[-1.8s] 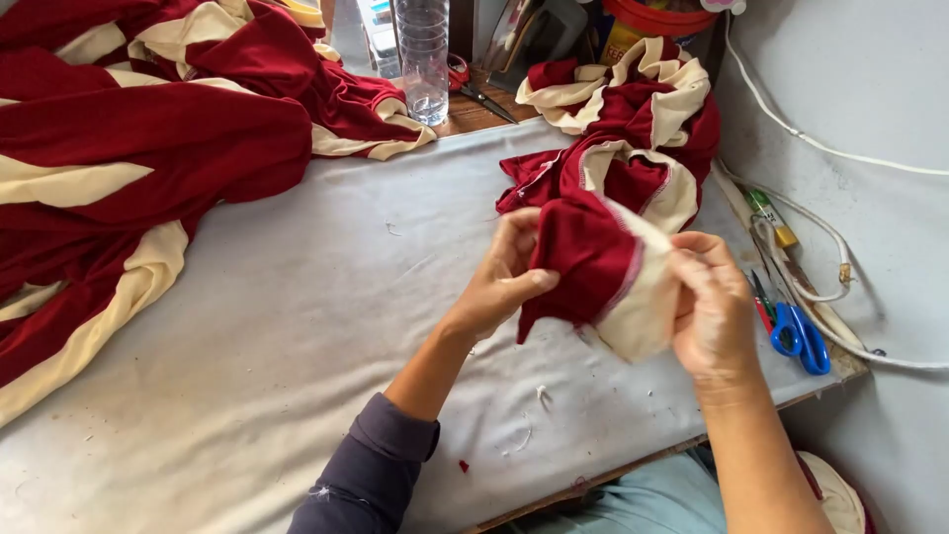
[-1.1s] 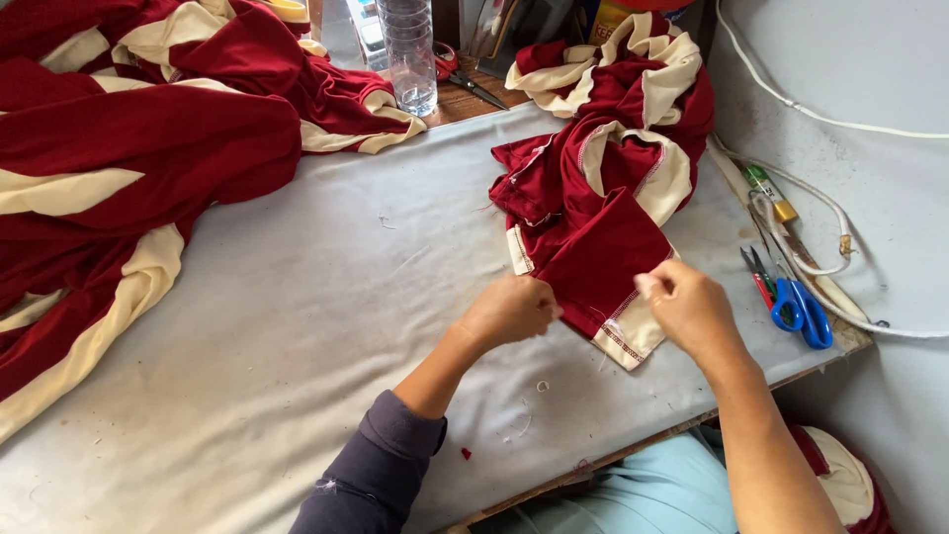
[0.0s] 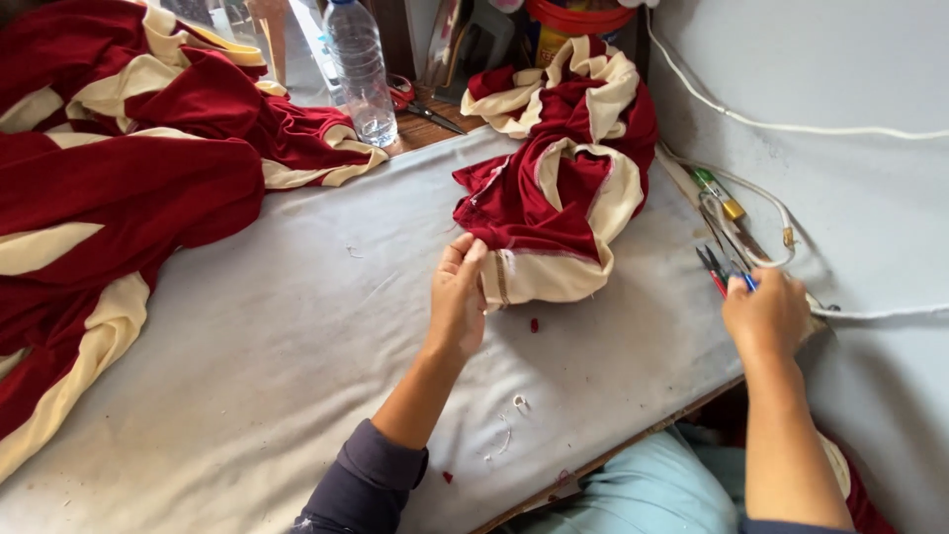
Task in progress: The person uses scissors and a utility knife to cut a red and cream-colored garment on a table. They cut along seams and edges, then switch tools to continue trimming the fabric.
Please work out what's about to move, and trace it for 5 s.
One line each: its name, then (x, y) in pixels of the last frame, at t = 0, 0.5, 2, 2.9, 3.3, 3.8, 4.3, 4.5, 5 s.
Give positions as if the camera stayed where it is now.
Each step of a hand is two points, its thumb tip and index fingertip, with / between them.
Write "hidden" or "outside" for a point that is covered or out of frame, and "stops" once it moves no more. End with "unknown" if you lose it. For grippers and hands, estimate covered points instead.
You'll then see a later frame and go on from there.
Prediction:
red and green thread snips: (715, 271) (700, 290) (576, 317) (588, 327) (563, 332) (563, 317) (564, 318) (565, 320) (573, 311)
left hand: (480, 242)/(480, 237) (531, 273)/(540, 266) (543, 282)/(551, 276) (562, 303)/(572, 300) (530, 275)/(535, 269) (540, 283)/(543, 273) (541, 287)/(551, 277) (545, 290)/(557, 275) (548, 298)/(567, 268)
right hand: (740, 280)/(753, 275) (704, 299)/(716, 297) (572, 327)/(588, 311) (593, 322)/(590, 307) (564, 333)/(579, 333) (571, 320)/(595, 308) (575, 318)/(596, 310) (578, 317)/(597, 310) (592, 309)/(603, 312)

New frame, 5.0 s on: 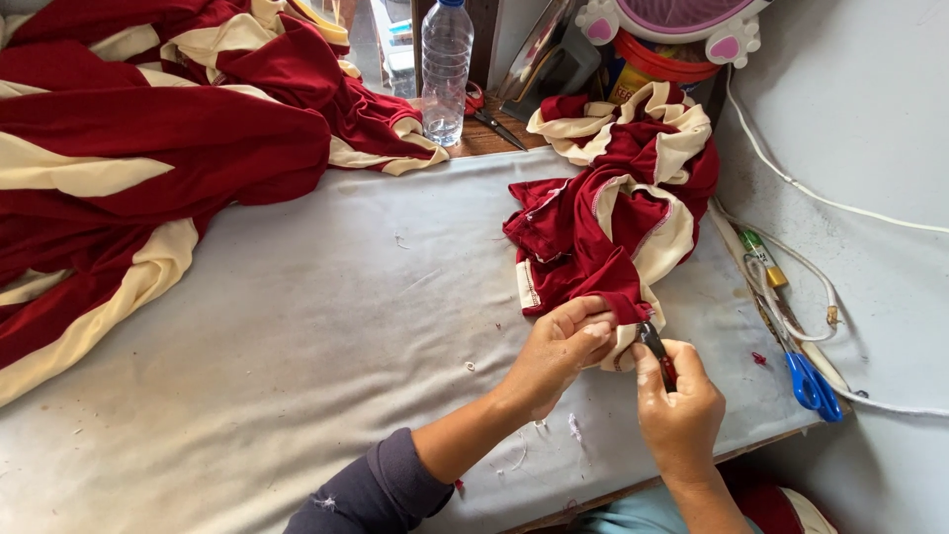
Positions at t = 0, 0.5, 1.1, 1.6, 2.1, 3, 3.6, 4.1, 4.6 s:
red and green thread snips: (657, 353) (686, 341) (708, 340) stops
blue-handled scissors: (796, 362) (796, 362) (794, 384) (732, 441) (690, 423) (678, 422) (656, 396) (656, 391) (653, 385)
left hand: (607, 332)/(629, 306) (588, 308)/(570, 272) (585, 323)/(589, 280) (587, 330)/(614, 281) (589, 339)/(626, 291) (594, 325)/(620, 278) (597, 329)/(595, 265) (593, 315)/(593, 268) (601, 327)/(597, 271)
right hand: (641, 351)/(649, 356) (705, 323)/(727, 315) (796, 418)/(803, 430) (703, 483)/(720, 461) (683, 476)/(712, 452) (649, 481)/(709, 483) (624, 446)/(682, 447) (634, 437)/(679, 447) (619, 434)/(675, 438)

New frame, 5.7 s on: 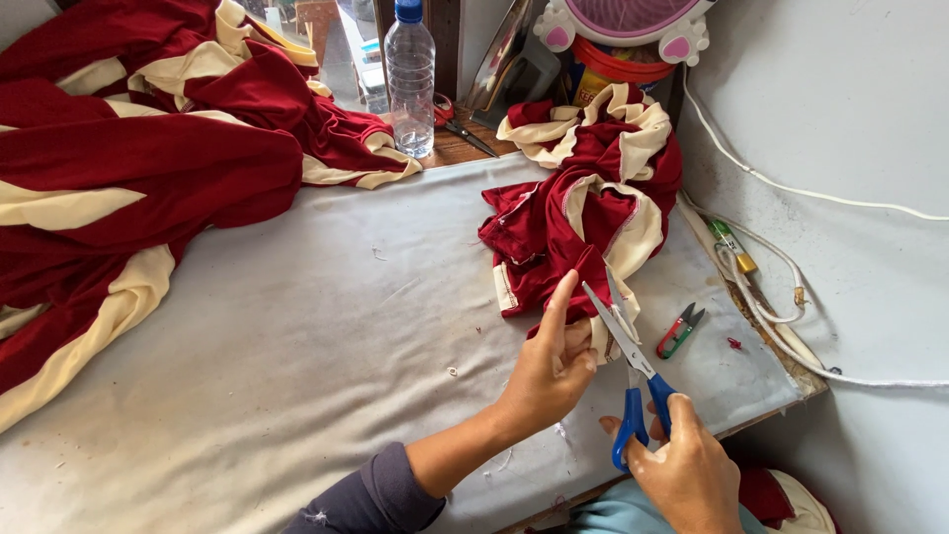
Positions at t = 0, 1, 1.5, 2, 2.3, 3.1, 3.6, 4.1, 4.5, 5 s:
red and cream garment: (584, 208) (583, 222) (569, 207) (577, 205) (595, 215) (602, 166) (597, 189) stops
blue-handled scissors: (639, 371) (746, 333) (636, 347) (667, 348) (672, 348) (674, 362) (632, 359) (622, 359) (622, 363) (629, 368)
left hand: (586, 354)/(575, 270) (596, 363)/(588, 362) (509, 258)/(526, 264) (547, 316)/(551, 300) (548, 419)/(562, 423) (595, 215)/(595, 202) (557, 272)/(549, 298) (544, 263)/(547, 257) (559, 285)/(571, 256) (558, 284)/(567, 258)
right hand: (602, 430)/(661, 424) (667, 363)/(680, 359) (602, 398)/(629, 383) (628, 386)/(645, 386) (632, 387)/(645, 388) (623, 403)/(651, 408) (606, 410)/(649, 424) (607, 420)/(650, 402) (612, 417)/(652, 416) (622, 420)/(658, 420)

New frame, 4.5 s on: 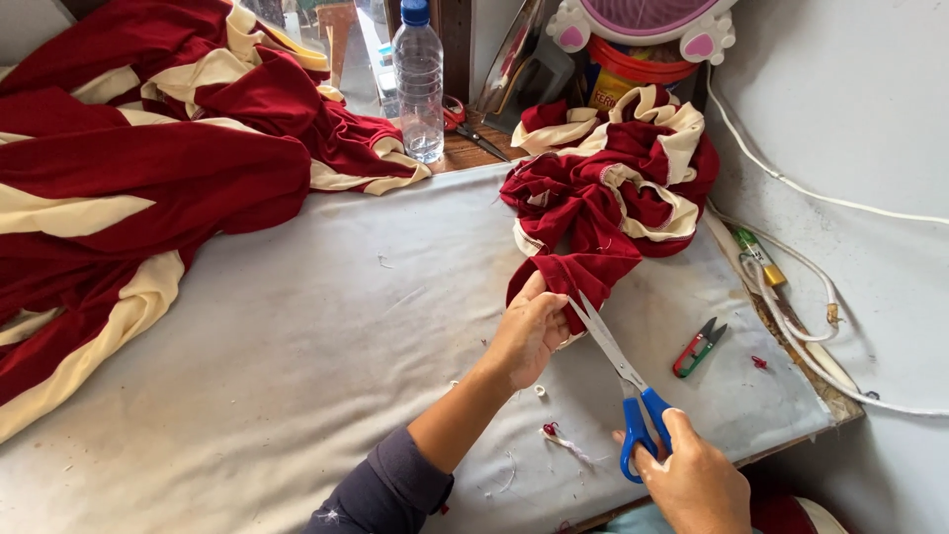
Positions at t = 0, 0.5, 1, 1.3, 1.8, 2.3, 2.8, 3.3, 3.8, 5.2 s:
left hand: (564, 302)/(578, 271) (563, 300)/(574, 273) (573, 320)/(588, 278) (576, 319)/(589, 277) (586, 328)/(599, 281) (585, 320)/(594, 276) (595, 331)/(597, 277) (607, 335)/(603, 280) (599, 329)/(605, 283) (602, 325)/(604, 285)

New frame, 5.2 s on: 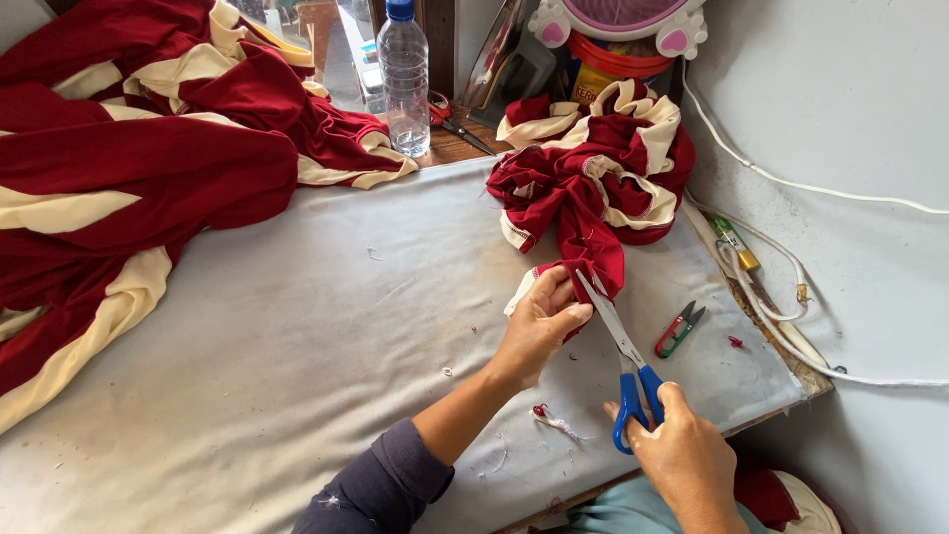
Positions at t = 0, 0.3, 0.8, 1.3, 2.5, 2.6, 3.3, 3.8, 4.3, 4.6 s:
blue-handled scissors: (630, 360) (633, 362) (639, 361) (636, 359) (635, 358) (638, 359) (641, 360) (645, 360) (644, 356) (693, 379)
left hand: (587, 307)/(588, 269) (585, 306)/(585, 260) (598, 320)/(598, 269) (597, 316)/(606, 283) (595, 321)/(605, 287) (594, 320)/(590, 305) (604, 335)/(591, 307) (619, 339)/(613, 309) (595, 326)/(583, 335) (599, 342)/(626, 316)
right hand: (608, 414)/(657, 419) (616, 414)/(659, 425) (622, 411)/(665, 428) (612, 410)/(663, 418) (608, 410)/(662, 417) (618, 409)/(665, 422) (619, 409)/(662, 422) (619, 407)/(670, 420) (611, 410)/(670, 418) (650, 390)/(677, 381)

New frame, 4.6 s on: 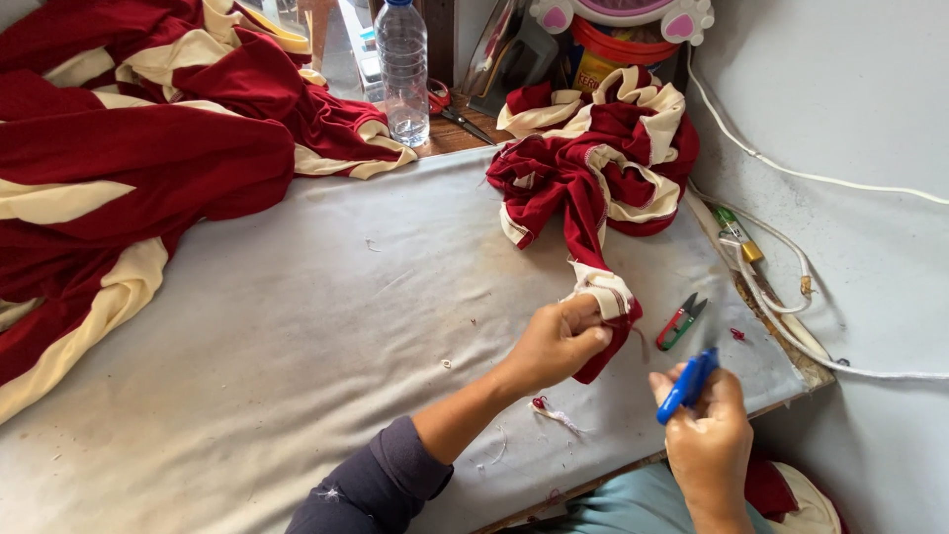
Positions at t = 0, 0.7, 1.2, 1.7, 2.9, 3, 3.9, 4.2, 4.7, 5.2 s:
blue-handled scissors: (697, 371) (678, 346) (667, 350) (689, 357) (649, 357) (655, 359) (697, 346) (668, 314) (679, 271) (731, 286)
left hand: (602, 333)/(630, 307) (626, 339)/(631, 361) (607, 317)/(605, 330) (639, 354)/(634, 368) (640, 356)/(630, 365) (638, 350)/(628, 360) (590, 329)/(586, 331) (594, 334)/(606, 331) (600, 344)/(595, 356) (500, 228)/(508, 231)
right hand: (653, 382)/(681, 373) (639, 359)/(661, 347) (620, 396)/(627, 401) (640, 370)/(666, 368) (627, 383)/(660, 356) (628, 376)/(652, 365) (622, 393)/(646, 376) (600, 352)/(633, 341) (636, 327)/(644, 312) (730, 324)/(756, 307)

